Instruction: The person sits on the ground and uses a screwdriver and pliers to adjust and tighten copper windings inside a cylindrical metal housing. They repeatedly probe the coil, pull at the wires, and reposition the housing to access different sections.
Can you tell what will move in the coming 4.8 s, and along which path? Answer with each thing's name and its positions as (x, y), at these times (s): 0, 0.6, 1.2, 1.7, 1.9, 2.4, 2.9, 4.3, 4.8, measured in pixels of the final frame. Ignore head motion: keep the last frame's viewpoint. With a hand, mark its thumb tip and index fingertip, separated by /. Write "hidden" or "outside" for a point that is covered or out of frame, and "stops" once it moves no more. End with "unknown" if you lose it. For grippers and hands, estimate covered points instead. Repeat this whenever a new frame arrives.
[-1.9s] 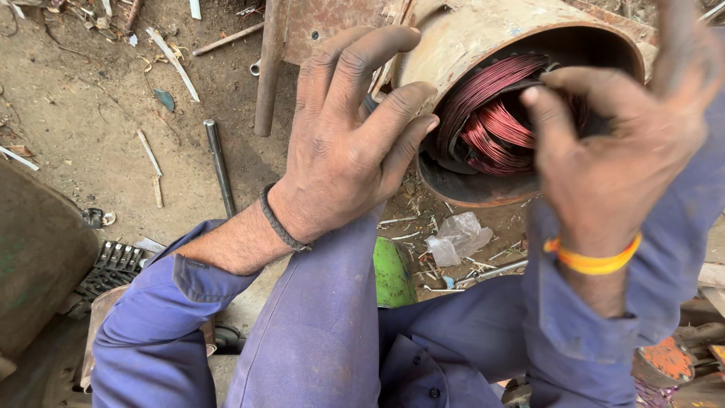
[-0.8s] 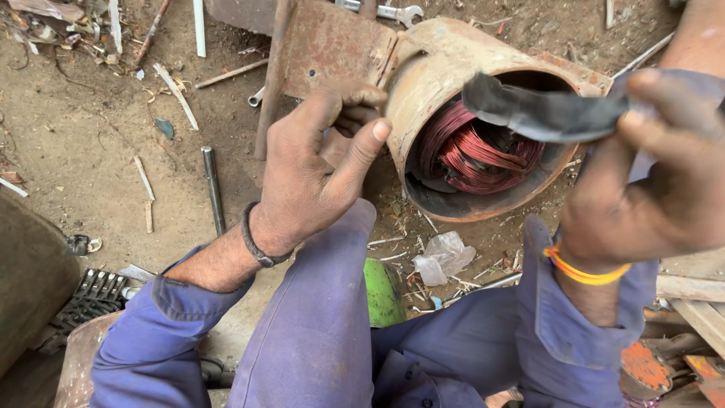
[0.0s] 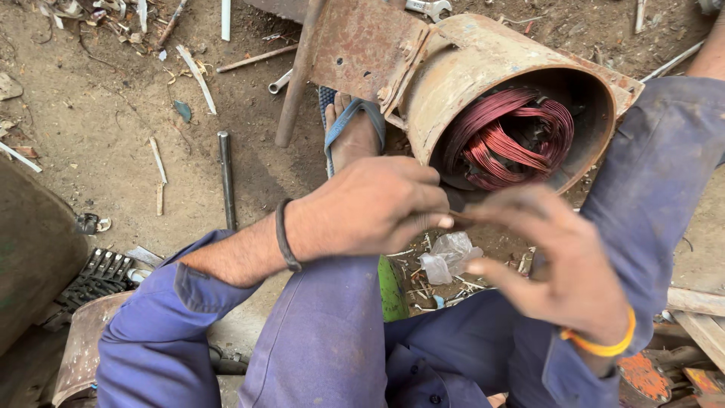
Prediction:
cylindrical metal housing with copper windings: (510, 110) (510, 110) (510, 110) (518, 123) (518, 128) (520, 127) (511, 123) (512, 126) (503, 113)
black insulating strip: (455, 215) (437, 201) hidden hidden hidden hidden hidden hidden hidden
left hand: (439, 225)/(435, 212) (459, 198)/(446, 206) (424, 139)/(425, 127) (483, 188)/(541, 102) (495, 174)/(509, 120) (464, 157)/(486, 106) (410, 130)/(410, 122) (388, 103)/(313, 54) unknown
right hand: (476, 251)/(479, 208) (454, 217)/(462, 206) (563, 206)/(607, 183) (512, 193)/(583, 148) (514, 180)/(567, 147) (472, 206)/(582, 169) (504, 167)/(502, 138) (580, 165)/(572, 132) (568, 177)/(561, 126)

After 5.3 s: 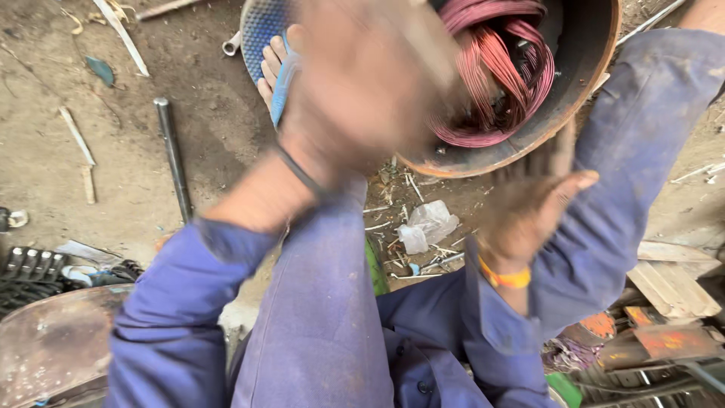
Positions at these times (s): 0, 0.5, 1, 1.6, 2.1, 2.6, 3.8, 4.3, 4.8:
cylindrical metal housing with copper windings: (493, 59) (489, 70) (460, 73) (457, 60) (459, 50) (458, 49) (454, 53) (464, 53) (455, 56)
left hand: (416, 74)/(434, 39) (494, 114)/(526, 31) (468, 141)/(480, 43) (474, 137)/(491, 52) (464, 141)/(527, 117) (419, 133)/(443, 112) (447, 143)/(499, 85) (459, 122)/outside (442, 112)/outside
right hand: (588, 184)/(561, 120) (512, 167)/(559, 113) (469, 153)/(516, 107) (463, 149)/(526, 103) (457, 141)/(529, 86) (455, 155)/(537, 82) (452, 155)/(534, 82) (436, 149)/(514, 90) (444, 148)/(492, 102)

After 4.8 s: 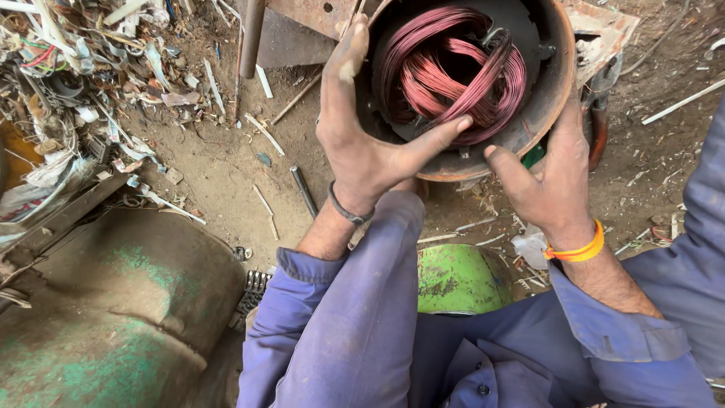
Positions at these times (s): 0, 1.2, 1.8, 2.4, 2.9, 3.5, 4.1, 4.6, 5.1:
cylindrical metal housing with copper windings: (459, 70) (453, 68) (461, 71) (453, 66) (466, 56) (460, 66) stops
red-handled pliers: (597, 104) (597, 104) (593, 101) (678, 163) (589, 198) (567, 181) (542, 196) (543, 206) (543, 205)
left hand: (458, 122)/(350, 36) (458, 137)/(442, 107) (433, 92)/(420, 95) (461, 149)/(444, 140) (456, 152)/(456, 141) (467, 135)/(458, 127) (454, 119)/(449, 111) (451, 125)/(430, 126) (455, 102)/(472, 100)
right hand: (495, 149)/(539, 88) (492, 156)/(564, 69) (558, 139)/(589, 134) (658, 209)/(651, 205) (581, 283)/(557, 224) (553, 262)/(553, 184) (539, 267)/(533, 195) (548, 294)/(532, 206) (549, 297)/(521, 221)

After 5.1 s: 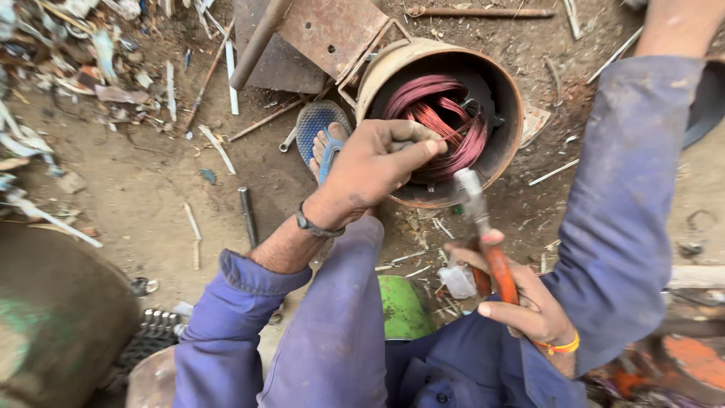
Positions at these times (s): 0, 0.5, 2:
cylindrical metal housing with copper windings: (439, 122) (439, 122) (430, 105)
red-handled pliers: (485, 236) (501, 234) (536, 210)
left hand: (437, 147)/(445, 148) (449, 157)/(453, 150) (459, 165)/(454, 156)
right hand: (487, 312)/(464, 250) (511, 320)/(500, 235) (521, 283)/(513, 230)

